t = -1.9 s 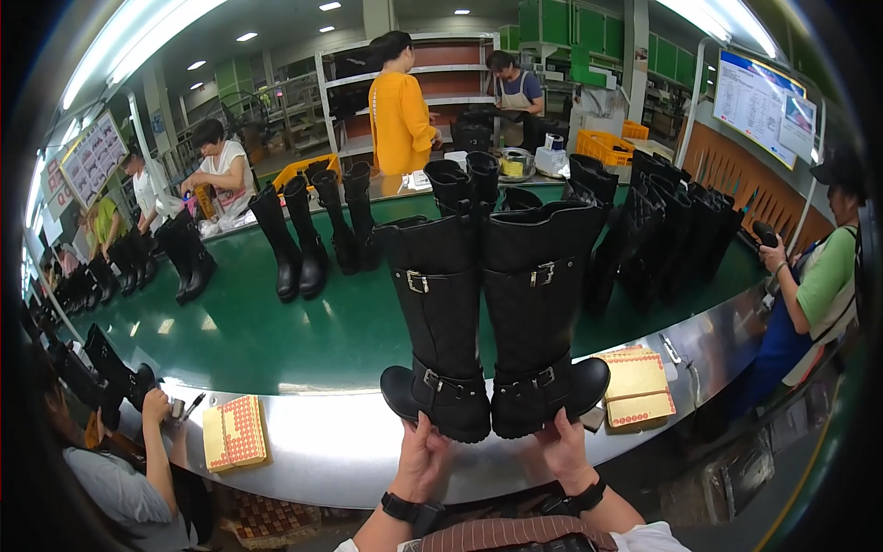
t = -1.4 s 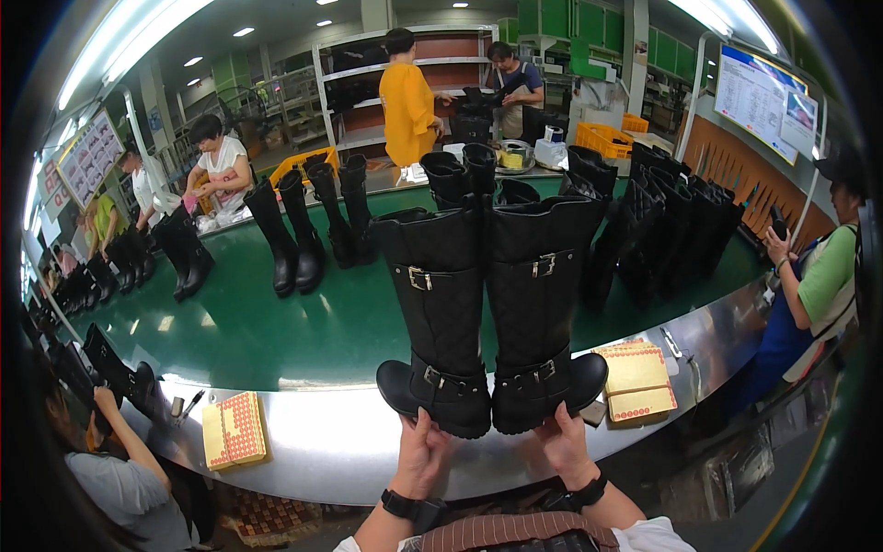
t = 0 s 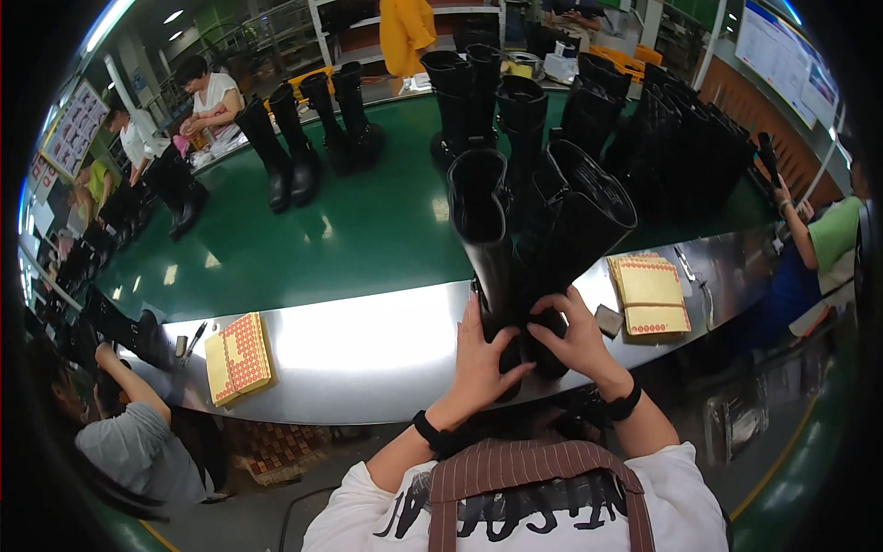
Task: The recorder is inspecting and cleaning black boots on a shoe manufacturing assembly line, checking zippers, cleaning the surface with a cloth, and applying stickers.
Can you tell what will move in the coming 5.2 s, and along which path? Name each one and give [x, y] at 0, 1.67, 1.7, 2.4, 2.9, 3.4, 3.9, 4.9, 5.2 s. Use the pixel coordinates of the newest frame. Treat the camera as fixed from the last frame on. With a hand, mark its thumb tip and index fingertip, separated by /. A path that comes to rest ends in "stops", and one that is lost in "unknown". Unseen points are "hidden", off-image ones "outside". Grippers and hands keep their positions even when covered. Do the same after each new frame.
black buckled tall boot (first pair, one): [487, 255] [381, 114] [381, 114] [380, 100] [381, 95] [385, 107] stops
black buckled tall boot (first pair, other): [566, 241] [407, 104] [406, 104] [400, 94] [409, 113] [417, 106] stops
black quilted tall boot (second pair, one): [448, 108] [448, 108] [448, 108] [448, 108] [448, 108] [430, 96] [384, 112] [399, 275] [417, 275]
black quilted tall boot (second pair, other): [481, 94] [481, 94] [481, 94] [481, 94] [481, 94] [481, 94] [423, 108] [534, 251] [591, 249]
left hand: [529, 365]/[524, 335] [412, 160]/[394, 158] [410, 155]/[391, 153] [423, 173]/[396, 146] [411, 171]/[401, 142] [467, 143]/[456, 120] [411, 116]/[394, 119] [433, 326]/[366, 317] [385, 335]/[230, 309]
right hand: [534, 336]/[540, 312] [558, 393]/[560, 377] [558, 393]/[560, 376] [560, 388]/[565, 373] [558, 386]/[565, 372] [553, 374]/[562, 371] [554, 376]/[563, 373] [503, 325]/[522, 287] [575, 300]/[581, 279]

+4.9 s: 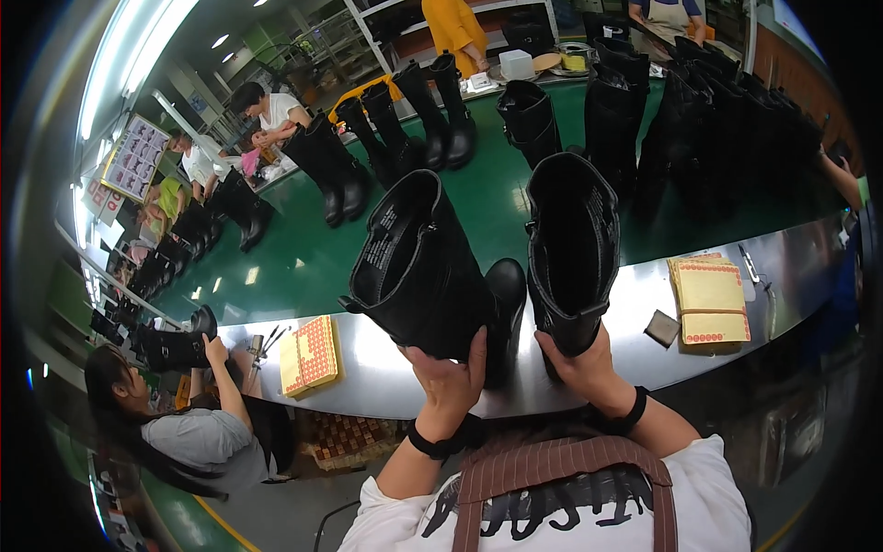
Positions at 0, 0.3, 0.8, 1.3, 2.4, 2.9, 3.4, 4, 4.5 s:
black quilted tall boot (second pair, one): [435, 290] [436, 295] [440, 299] [431, 294] [441, 284] [446, 331] [415, 296] [413, 296] [421, 293]
black quilted tall boot (second pair, other): [570, 262] [634, 256] [658, 261] [620, 259] stops
left hand: [476, 333]/[405, 327] [405, 348]/[280, 323] [483, 381]/[428, 324] [378, 347]/[316, 310] [446, 398]/[455, 364] [378, 476]/[392, 477] [368, 302]/[296, 272] [491, 371]/[472, 348] [493, 367]/[473, 347]
right hand: [549, 332]/[569, 295] [623, 308]/[630, 286] [618, 349]/[648, 305] [517, 326]/[518, 307] [483, 299]/[494, 222] [487, 246]/[484, 243] [462, 302]/[465, 256] [487, 345]/[498, 343] [490, 335]/[497, 335]

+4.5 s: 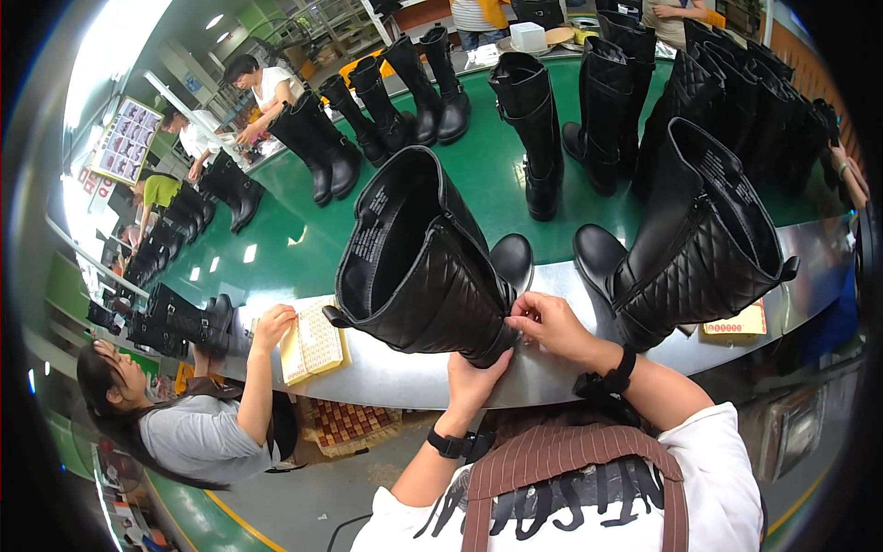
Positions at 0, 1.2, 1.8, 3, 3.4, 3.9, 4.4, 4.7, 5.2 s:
black quilted tall boot (second pair, one): [435, 273] [434, 272] [452, 262] stops
black quilted tall boot (second pair, other): [683, 248] [683, 248] [698, 269] [720, 285] [721, 263] [746, 307] [737, 291] [737, 286] [697, 265]
small tan cleaning block: hidden [689, 335] [689, 335] hidden hidden hidden hidden hidden [770, 234]
left hand: [510, 353]/[489, 330] [499, 352]/[471, 332] [673, 203]/[671, 207] [658, 285]/[637, 222] [656, 265]/[628, 196] [761, 261]/[754, 219] [768, 282]/[743, 224] [775, 282]/[738, 222] [753, 163]/[709, 153]
right hand: [509, 319]/[516, 319] [661, 350]/[718, 250] [719, 253]/[736, 238] [776, 378]/[771, 370] [792, 343]/[786, 352] [800, 338]/[789, 331] [701, 302]/[701, 279] [709, 286]/[711, 272] [803, 222]/[781, 217]

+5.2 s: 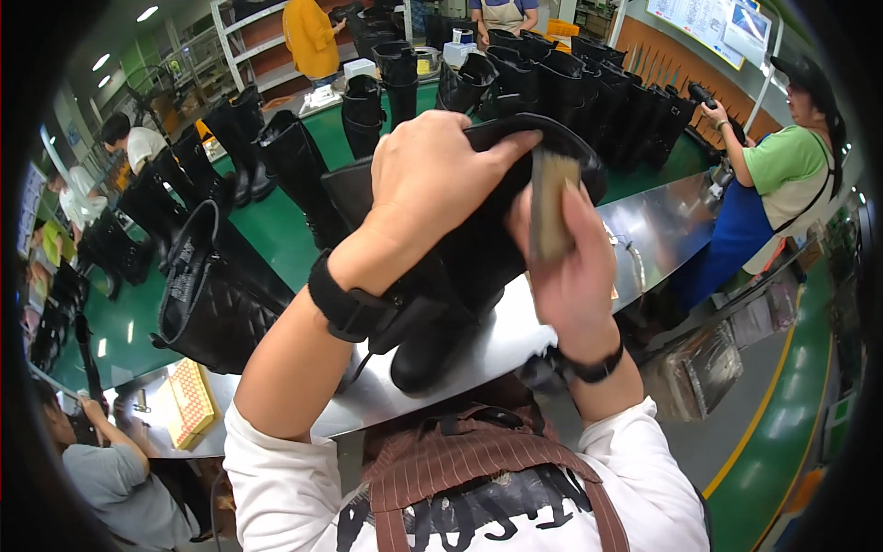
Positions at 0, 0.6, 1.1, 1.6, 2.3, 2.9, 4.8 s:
black quilted tall boot (second pair, other): [462, 255] [466, 239] [480, 234] [474, 233] [477, 220] [534, 267] [422, 242]
small tan cleaning block: [555, 204] [494, 181] [501, 182] [477, 229] [634, 231] hidden hidden
left hand: [517, 143]/[475, 149] [450, 148]/[452, 166] [465, 141]/[474, 159] [455, 139]/[463, 159] [446, 127]/[455, 146] [529, 217]/[536, 188] [421, 275]/[445, 313]
right hand: [573, 178]/[543, 183] [504, 163]/[495, 174] [510, 169]/[513, 185] [476, 194]/[479, 203] [655, 206]/[626, 193] [536, 257]/[530, 245] [623, 311]/[620, 296]

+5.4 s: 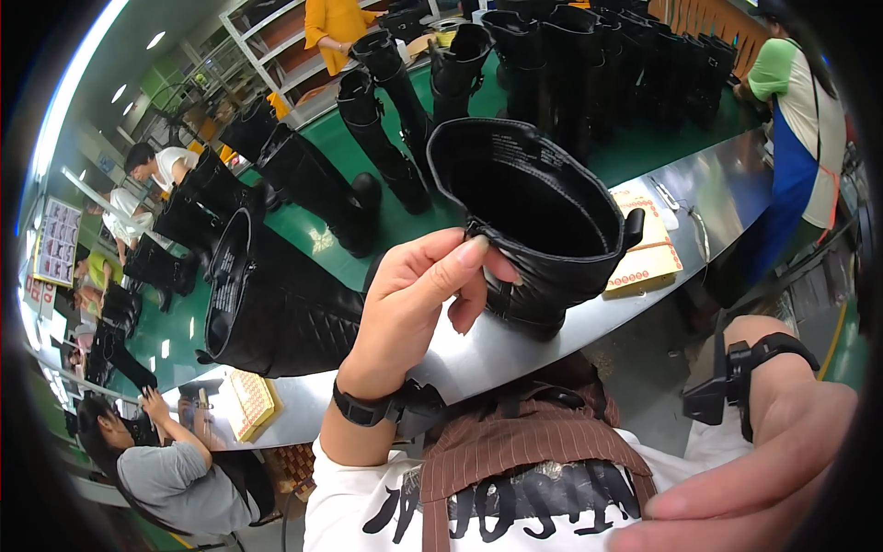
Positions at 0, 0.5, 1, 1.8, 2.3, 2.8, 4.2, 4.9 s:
black quilted tall boot (second pair, one): [283, 304] [283, 304] [283, 304] [283, 304] [283, 304] [283, 304] [339, 336] [345, 331]
black quilted tall boot (second pair, other): [535, 224] [535, 220] [533, 213] [533, 212] [530, 209] [529, 202] [528, 272] [525, 265]
small metal thread snips: [665, 195] [665, 195] [665, 195] [688, 112] [559, 174] [576, 152] hidden hidden
left hand: [469, 237]/[505, 274] [481, 233]/[517, 272] [473, 234]/[504, 269] [498, 223]/[525, 262] [518, 207]/[532, 256] [525, 203]/[538, 251] [391, 352]/[394, 329] [392, 360]/[414, 328]
right hand: [677, 521]/[656, 547] [695, 521]/[675, 530] [809, 248]/[801, 228] [688, 115]/[687, 109] [620, 201]/[592, 148] [638, 188]/[601, 138] [500, 319]/[486, 300] [510, 323]/[471, 314]

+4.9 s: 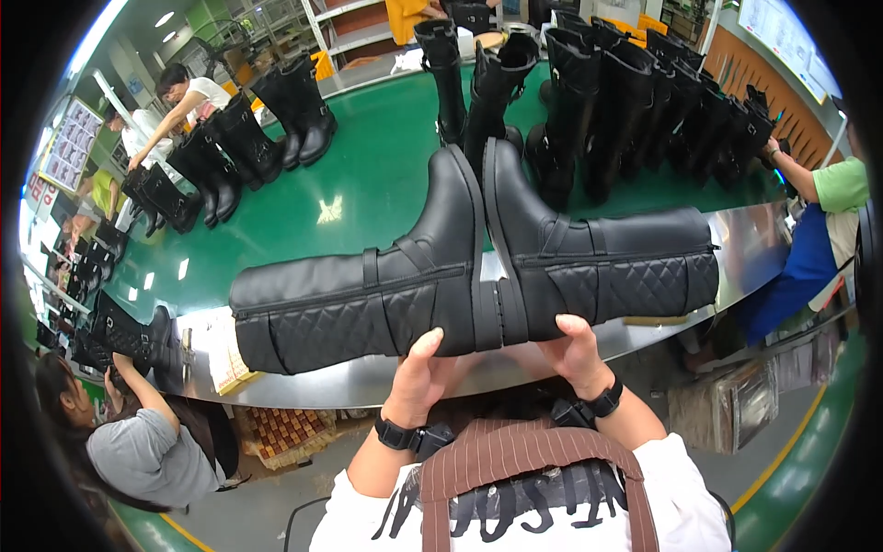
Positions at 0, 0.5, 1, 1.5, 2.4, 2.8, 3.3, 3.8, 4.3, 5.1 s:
black quilted tall boot (second pair, one): [379, 297] [511, 328] [521, 263] [362, 202] [360, 184] [361, 195] [457, 268] [401, 240] [337, 258] [304, 126]
black quilted tall boot (second pair, other): [586, 269] [609, 280] [642, 153] [477, 171] [494, 161] [495, 155] [577, 133] [495, 249] [472, 209] [349, 139]
left hand: [434, 337]/[459, 309] [426, 304]/[393, 257] [419, 293]/[460, 282] [376, 311]/[411, 287] [379, 309]/[408, 287] [373, 310]/[401, 284] [407, 308]/[439, 296] [359, 309]/[345, 288] [474, 320]/[425, 288] [355, 147]/[348, 148]
right hand: [561, 322]/[521, 306] [518, 323]/[511, 295] [568, 273]/[532, 269] [570, 269]/[529, 261] [562, 266]/[524, 259] [570, 266]/[534, 257] [535, 317]/[528, 265] [457, 275]/[463, 237] [500, 277]/[474, 273] [533, 251]/[516, 267]

